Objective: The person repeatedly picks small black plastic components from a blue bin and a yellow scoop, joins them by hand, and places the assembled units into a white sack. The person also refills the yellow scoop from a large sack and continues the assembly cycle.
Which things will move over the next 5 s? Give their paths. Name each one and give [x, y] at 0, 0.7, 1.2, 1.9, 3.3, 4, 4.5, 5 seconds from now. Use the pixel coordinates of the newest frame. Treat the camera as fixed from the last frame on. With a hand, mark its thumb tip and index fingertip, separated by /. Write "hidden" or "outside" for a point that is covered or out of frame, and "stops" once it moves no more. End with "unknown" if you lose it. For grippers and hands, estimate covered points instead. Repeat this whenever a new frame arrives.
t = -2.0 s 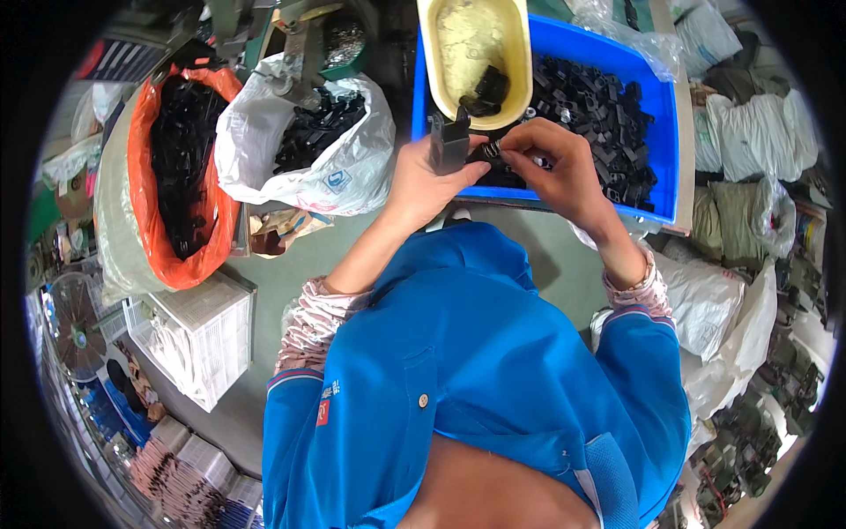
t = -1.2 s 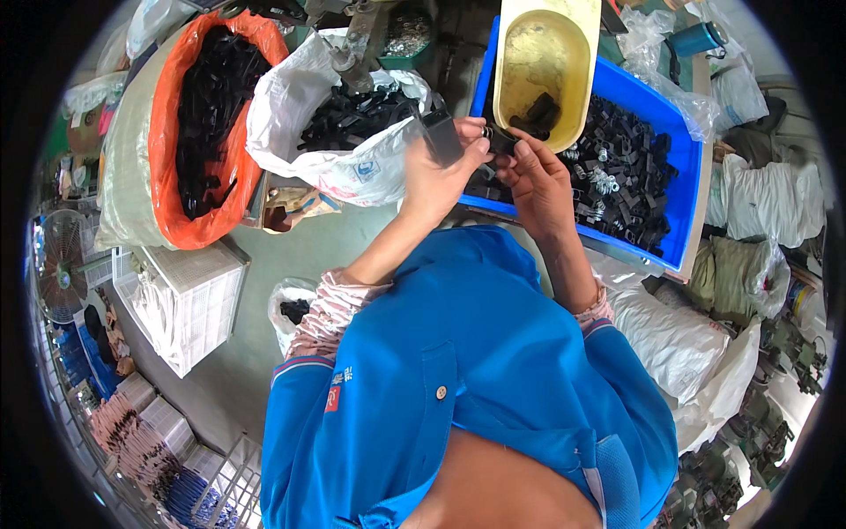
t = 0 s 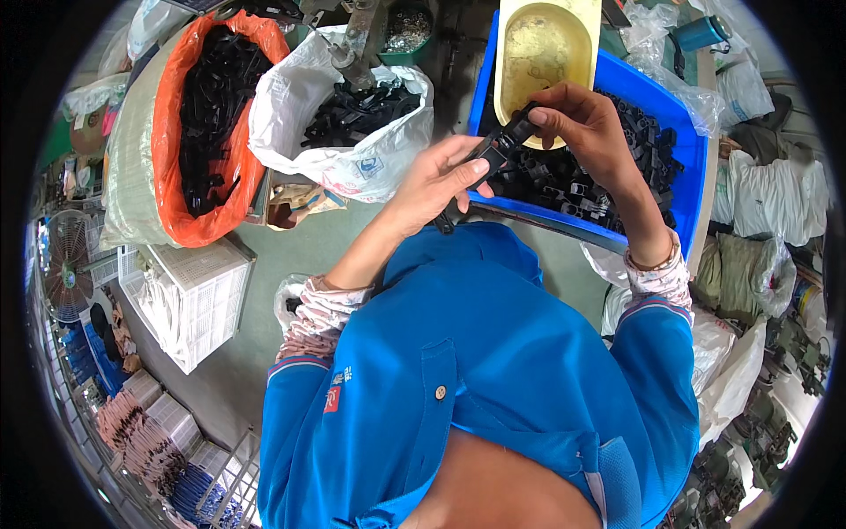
curved black plastic handle: [471, 172] [480, 180] [475, 171] [414, 129] [358, 105] [327, 62] [340, 67] [327, 60]
small black plastic block: [521, 126] [522, 146] [505, 156] hidden hidden hidden hidden hidden
black plastic hinge piece: [545, 107] [545, 107] [545, 107] [537, 109] [414, 78] [361, 48] [375, 48] [362, 46]
left hand: [485, 163]/[494, 147] [496, 174]/[503, 155] [489, 185]/[467, 181] [430, 139]/[415, 143] [366, 120]/[348, 119] [322, 79]/[323, 48] [321, 75]/[321, 58] [318, 77]/[316, 66]
right hand: [533, 114]/[528, 103] [533, 140]/[541, 134] [526, 165]/[512, 161] [534, 100]/[533, 96] [416, 86]/[414, 66] [360, 63]/[355, 40] [387, 47]/[388, 39] [430, 49]/[425, 36]

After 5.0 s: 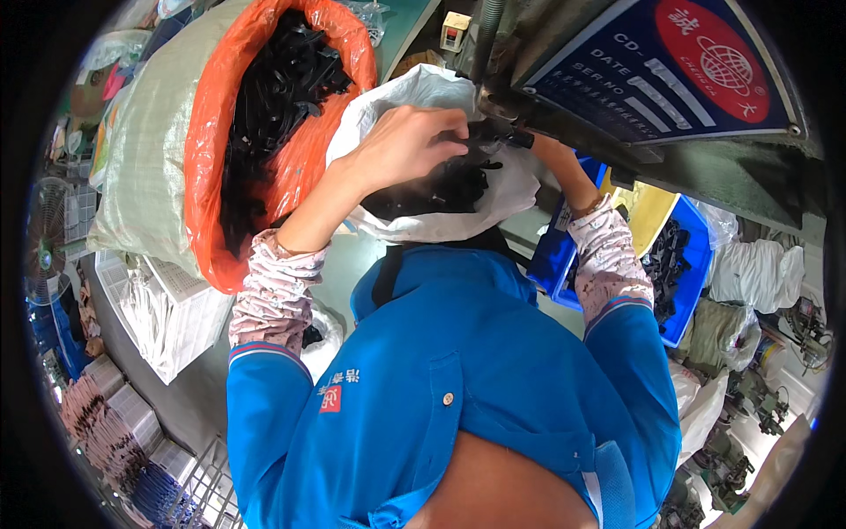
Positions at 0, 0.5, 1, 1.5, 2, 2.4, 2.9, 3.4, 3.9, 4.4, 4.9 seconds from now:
curved black plastic handle: [275, 224] [275, 224] [246, 185] [459, 227] [561, 281] [576, 330] [581, 332] [579, 316] [580, 313] [577, 308] [592, 303]
small black plastic block: hidden hidden hidden hidden hidden [606, 327] [605, 317] [600, 312] [600, 314] [597, 313] [607, 309]
left hand: [458, 150]/[457, 135] [360, 164]/[352, 133] [258, 194]/[248, 182] [456, 204]/[470, 189] [582, 283]/[578, 274] [609, 315]/[604, 312] [601, 316]/[606, 301] [599, 311]/[603, 289] [602, 310]/[609, 292] [601, 309]/[605, 291] [612, 307]/[615, 292]
right hand: [517, 119]/[515, 103] [542, 114]/[542, 103] [523, 124]/[516, 120] [522, 253]/[519, 244] [620, 290]/[620, 273] [613, 334]/[611, 316] [640, 289]/[642, 285] [648, 292]/[649, 292] stops

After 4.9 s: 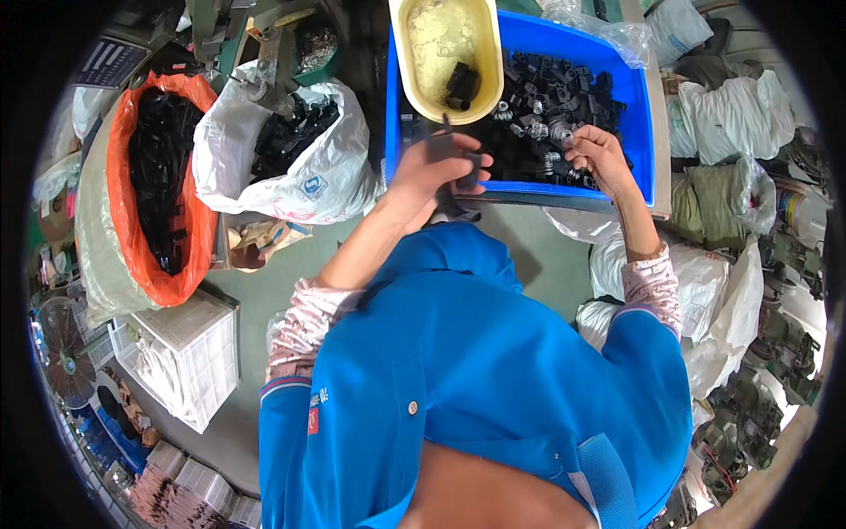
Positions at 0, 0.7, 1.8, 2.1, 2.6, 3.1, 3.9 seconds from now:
curved black plastic handle: [443, 172] [522, 146] [501, 153] [481, 133] [427, 138] [352, 155] [341, 153]
small black plastic block: [469, 171] hidden [521, 159] [511, 135] [448, 121] [389, 138] [407, 118]
small metal spring: [562, 134] [555, 154] [573, 139] [546, 131] [458, 122] [378, 124] [384, 125]
left hand: [467, 163]/[476, 147] [551, 164]/[551, 147] [535, 146]/[535, 135] [517, 149]/[512, 127] [467, 150]/[455, 120] [389, 142]/[369, 129] [368, 153]/[354, 134]
right hand: [573, 140]/[571, 141] [569, 148]/[561, 155] [584, 141]/[577, 130] [561, 139]/[558, 123] [482, 131]/[471, 122] [418, 135]/[398, 136] [429, 113]/[423, 104]

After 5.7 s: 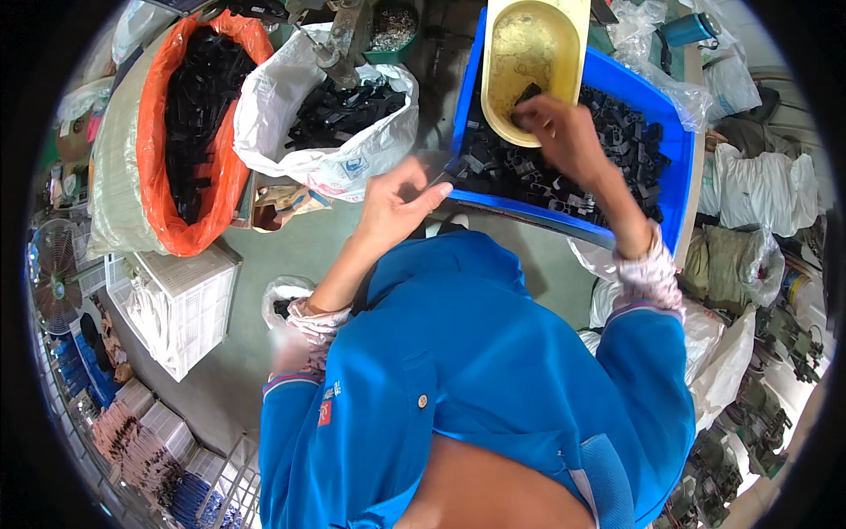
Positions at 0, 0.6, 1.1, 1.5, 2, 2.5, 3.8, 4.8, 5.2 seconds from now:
curved black plastic handle: [428, 179] [371, 123] [331, 103] [320, 73] [321, 57] [315, 55] hidden hidden hidden
black plastic hinge piece: [529, 101] [506, 74] [392, 76] [370, 63] [376, 48] [367, 47] hidden hidden hidden
curved black plastic handle: hidden hidden hidden hidden hidden hidden [192, 146] [444, 202] [489, 208]
left hand: [440, 190]/[416, 195] [386, 137]/[364, 139] [339, 118]/[317, 117] [315, 90]/[307, 81] [316, 73]/[303, 63] [302, 75]/[302, 62] [170, 152]/[171, 141] [480, 159]/[481, 153] [524, 163]/[521, 157]
right hand: [528, 128]/[518, 121] [506, 76]/[495, 53] [380, 82]/[374, 63] [348, 73]/[350, 54] [351, 55]/[357, 37] [415, 33]/[407, 25] [346, 36]/[343, 46] [561, 185]/[557, 181] [573, 188]/[566, 179]

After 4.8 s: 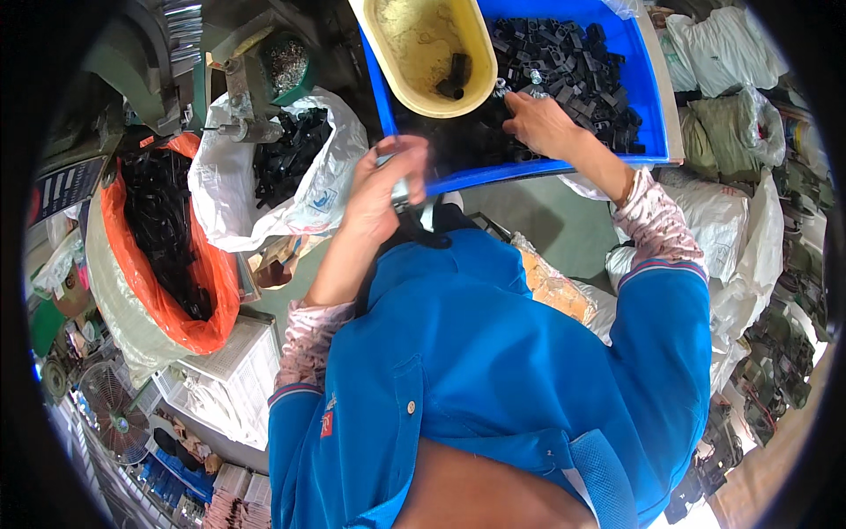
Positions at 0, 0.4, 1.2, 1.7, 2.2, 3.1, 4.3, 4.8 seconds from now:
curved black plastic handle: [403, 209] [452, 191] [474, 222] [475, 201] [455, 149] [359, 164] [388, 214] [408, 208]
small black plastic block: hidden hidden [511, 181] [502, 171] [490, 145] [399, 133] [428, 106] [440, 133]
small metal spring: hidden hidden hidden hidden [507, 133] [380, 130] [404, 118] [430, 156]
left hand: [416, 153]/[417, 144] [464, 132]/[461, 126] [512, 192]/[508, 175] [511, 182]/[501, 154] [490, 162]/[479, 132] [388, 142]/[371, 131] [381, 166]/[389, 151] [426, 183]/[429, 156]
right hand: [519, 129]/[514, 127] [532, 127]/[521, 122] [519, 191]/[515, 191] [584, 139]/[577, 130] [525, 138]/[514, 124] [423, 136]/[409, 123] [449, 101]/[437, 91] [456, 120]/[441, 111]

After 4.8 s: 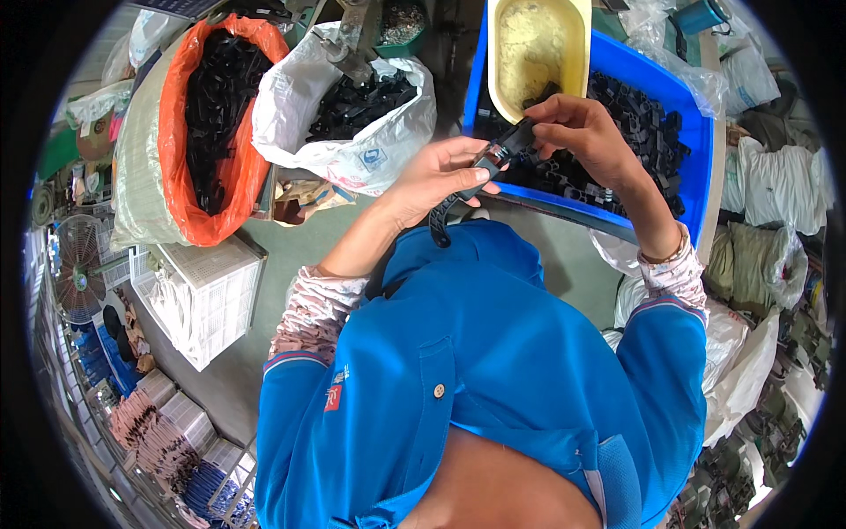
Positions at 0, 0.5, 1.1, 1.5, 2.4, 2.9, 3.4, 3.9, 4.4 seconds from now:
curved black plastic handle: [460, 189] [476, 165] [430, 145] [382, 109] [336, 90] [326, 62] [323, 50] stops
small black plastic block: [517, 138] [500, 149] hidden hidden hidden hidden hidden hidden hidden
black plastic hinge piece: [547, 93] [547, 93] [535, 108] [466, 84] [386, 63] [354, 51] [352, 38] [381, 46] [351, 36]
left hand: [487, 173]/[497, 154] [492, 173]/[485, 157] [436, 156]/[418, 158] [395, 124]/[378, 124] [343, 104]/[323, 105] [321, 81]/[318, 46] [322, 62]/[315, 44] [318, 74]/[314, 65] [322, 73]/[316, 61]
right hand: [537, 132]/[526, 120] [514, 164]/[505, 155] [545, 110]/[548, 98] [481, 71]/[470, 65] [391, 38]/[393, 51] [358, 37]/[360, 47] [366, 24]/[361, 34] [397, 31]/[404, 30] [421, 24]/[425, 21]

